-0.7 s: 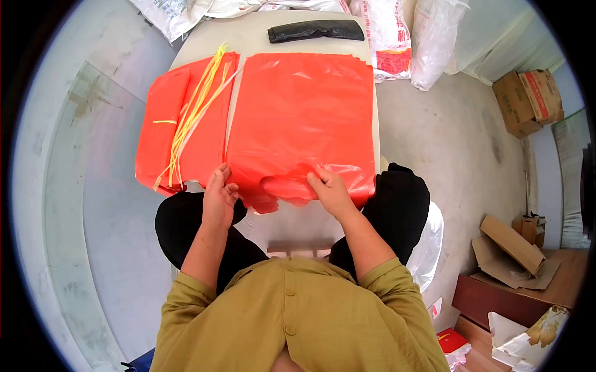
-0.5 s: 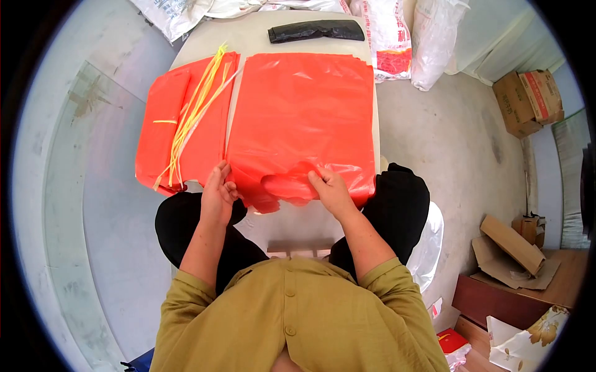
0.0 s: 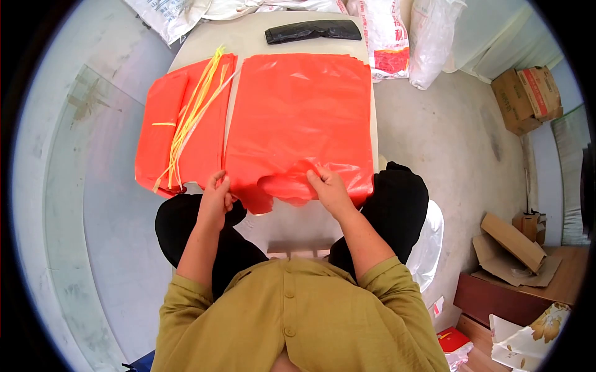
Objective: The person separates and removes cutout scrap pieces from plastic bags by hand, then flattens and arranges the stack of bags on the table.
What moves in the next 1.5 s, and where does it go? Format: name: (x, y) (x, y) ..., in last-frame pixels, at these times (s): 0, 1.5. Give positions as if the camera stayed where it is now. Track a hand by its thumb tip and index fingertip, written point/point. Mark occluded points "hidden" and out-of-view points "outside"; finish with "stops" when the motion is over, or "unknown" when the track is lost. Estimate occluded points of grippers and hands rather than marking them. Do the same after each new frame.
left hand: (227, 177)/(228, 173) (230, 222)/(235, 219)
right hand: (308, 172)/(307, 181) (293, 210)/(294, 196)

